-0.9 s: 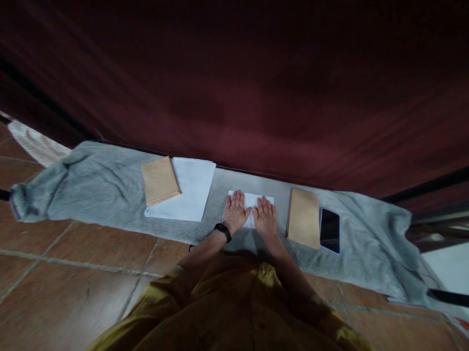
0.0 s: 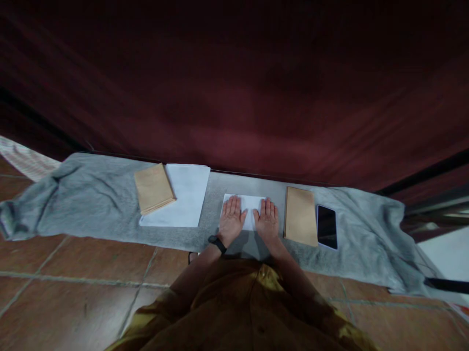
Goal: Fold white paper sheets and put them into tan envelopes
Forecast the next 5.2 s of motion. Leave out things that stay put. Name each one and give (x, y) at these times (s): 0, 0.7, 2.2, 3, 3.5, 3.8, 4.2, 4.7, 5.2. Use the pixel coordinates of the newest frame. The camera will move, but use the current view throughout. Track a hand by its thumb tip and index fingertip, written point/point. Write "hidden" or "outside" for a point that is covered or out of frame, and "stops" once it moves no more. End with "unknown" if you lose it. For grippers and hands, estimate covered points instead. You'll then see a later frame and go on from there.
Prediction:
folded white paper sheet: (247, 213) (247, 212) (245, 212) (260, 197) (246, 215) stops
left hand: (244, 213)/(238, 200) (244, 211)/(245, 199) (230, 211)/(227, 211) (233, 209)/(231, 206) (226, 218)/(223, 200) (232, 221)/(233, 208) (242, 231)/(247, 216) (237, 230)/(235, 214) (249, 221)/(247, 207)
right hand: (256, 212)/(263, 201) (250, 209)/(252, 200) (256, 210)/(264, 200) (270, 205)/(261, 200) (267, 225)/(273, 213) (269, 229)/(270, 217) (247, 228)/(247, 215) (251, 230)/(257, 215) (253, 230)/(258, 215)

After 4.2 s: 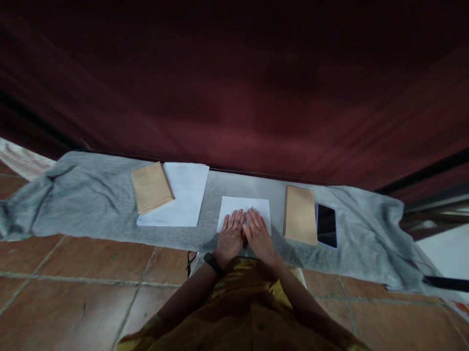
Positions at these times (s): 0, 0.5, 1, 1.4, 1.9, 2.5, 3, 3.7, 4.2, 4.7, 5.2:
left hand: (242, 230)/(246, 215) (237, 230)/(235, 214) (249, 220)/(247, 206) (245, 214)/(243, 200) (242, 215)/(245, 202) (246, 215)/(245, 202) (241, 214)/(236, 200) (249, 222)/(246, 208) (246, 225)/(247, 210) (246, 224)/(250, 210) (247, 218)/(250, 207)
right hand: (247, 227)/(247, 214) (251, 229)/(257, 214) (253, 229)/(258, 214) (252, 224)/(256, 211) (245, 213)/(247, 202) (253, 216)/(258, 203) (254, 215)/(260, 203) (254, 216)/(260, 204) (248, 220)/(246, 209) (249, 221)/(248, 208) (250, 220)/(250, 206)

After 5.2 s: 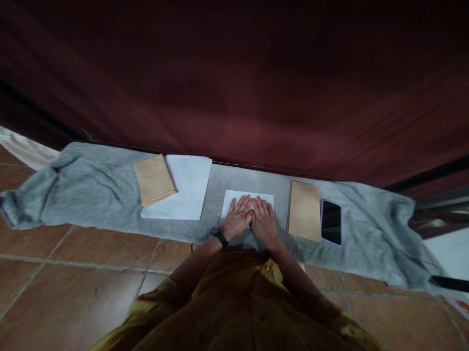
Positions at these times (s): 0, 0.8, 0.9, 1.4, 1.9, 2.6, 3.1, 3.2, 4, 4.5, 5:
folded white paper sheet: (248, 210) (248, 210) (248, 210) (248, 209) (247, 210) (248, 210) (248, 210) (247, 210) (252, 206) (254, 212) (254, 201)
left hand: (249, 213)/(252, 201) (241, 210)/(237, 198) (244, 209)/(243, 197) (246, 207)/(248, 195) (239, 207)/(235, 194) (235, 216)/(231, 201) (233, 224)/(230, 209) (232, 224)/(230, 209) (225, 218)/(229, 202) (231, 225)/(244, 216) (237, 210)/(238, 209)
right hand: (253, 215)/(252, 201) (258, 215)/(265, 203) (258, 213)/(263, 201) (248, 206)/(248, 196) (254, 208)/(259, 196) (255, 220)/(260, 205) (258, 223)/(261, 210) (263, 213)/(262, 203) (273, 203)/(271, 205) (277, 221)/(270, 222) (269, 215)/(269, 213)

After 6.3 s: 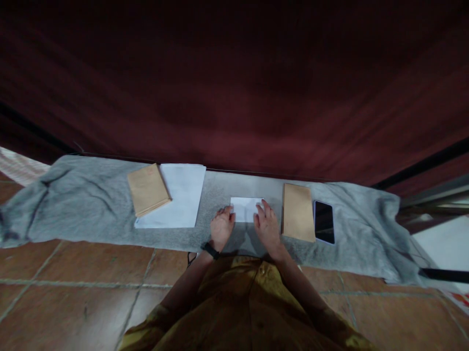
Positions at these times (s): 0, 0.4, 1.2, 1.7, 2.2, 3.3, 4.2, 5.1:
left hand: (233, 216)/(233, 209) (240, 217)/(242, 209) (243, 228)/(235, 211) (262, 222)/(257, 207) (248, 214)/(241, 200) (241, 211)/(235, 198) (249, 216)/(247, 202) (251, 217)/(249, 203)
right hand: (257, 216)/(256, 206) (246, 226)/(248, 211) (255, 227)/(262, 212) (260, 228)/(261, 213) (258, 226)/(262, 212) (257, 213)/(261, 202) (258, 214)/(260, 202) (255, 221)/(260, 207)

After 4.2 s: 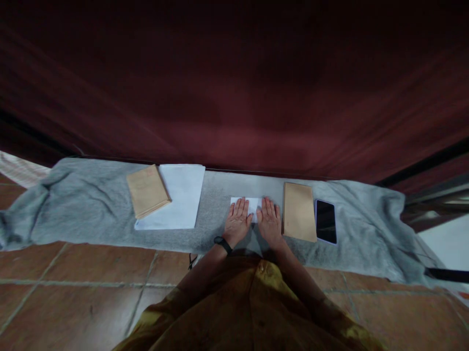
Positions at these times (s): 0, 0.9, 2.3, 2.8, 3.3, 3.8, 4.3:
left hand: (249, 216)/(247, 202) (251, 217)/(249, 202) (244, 216)/(246, 203) (237, 209)/(235, 197) (236, 204)/(238, 197) (235, 203)/(233, 207) (233, 211)/(226, 200)
right hand: (258, 214)/(260, 202) (255, 221)/(261, 207) (249, 217)/(250, 204) (255, 212)/(260, 200) (257, 212)/(262, 200) (237, 230)/(242, 208) unknown

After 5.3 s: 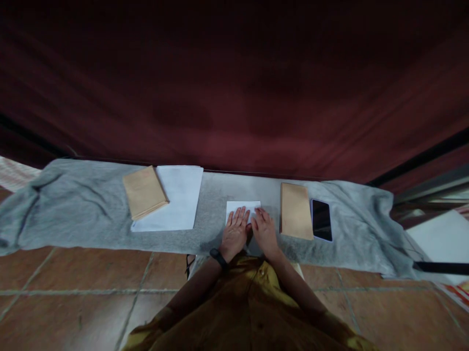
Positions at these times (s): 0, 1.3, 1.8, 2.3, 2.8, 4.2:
left hand: (246, 227)/(249, 213) (266, 218)/(263, 206) (246, 216)/(242, 203) (240, 218)/(236, 203) (241, 219)/(233, 204) (241, 230)/(240, 214)
right hand: (253, 220)/(253, 210) (254, 231)/(255, 213) (255, 226)/(258, 212) (247, 217)/(248, 205) (254, 216)/(258, 204) (254, 235)/(258, 220)

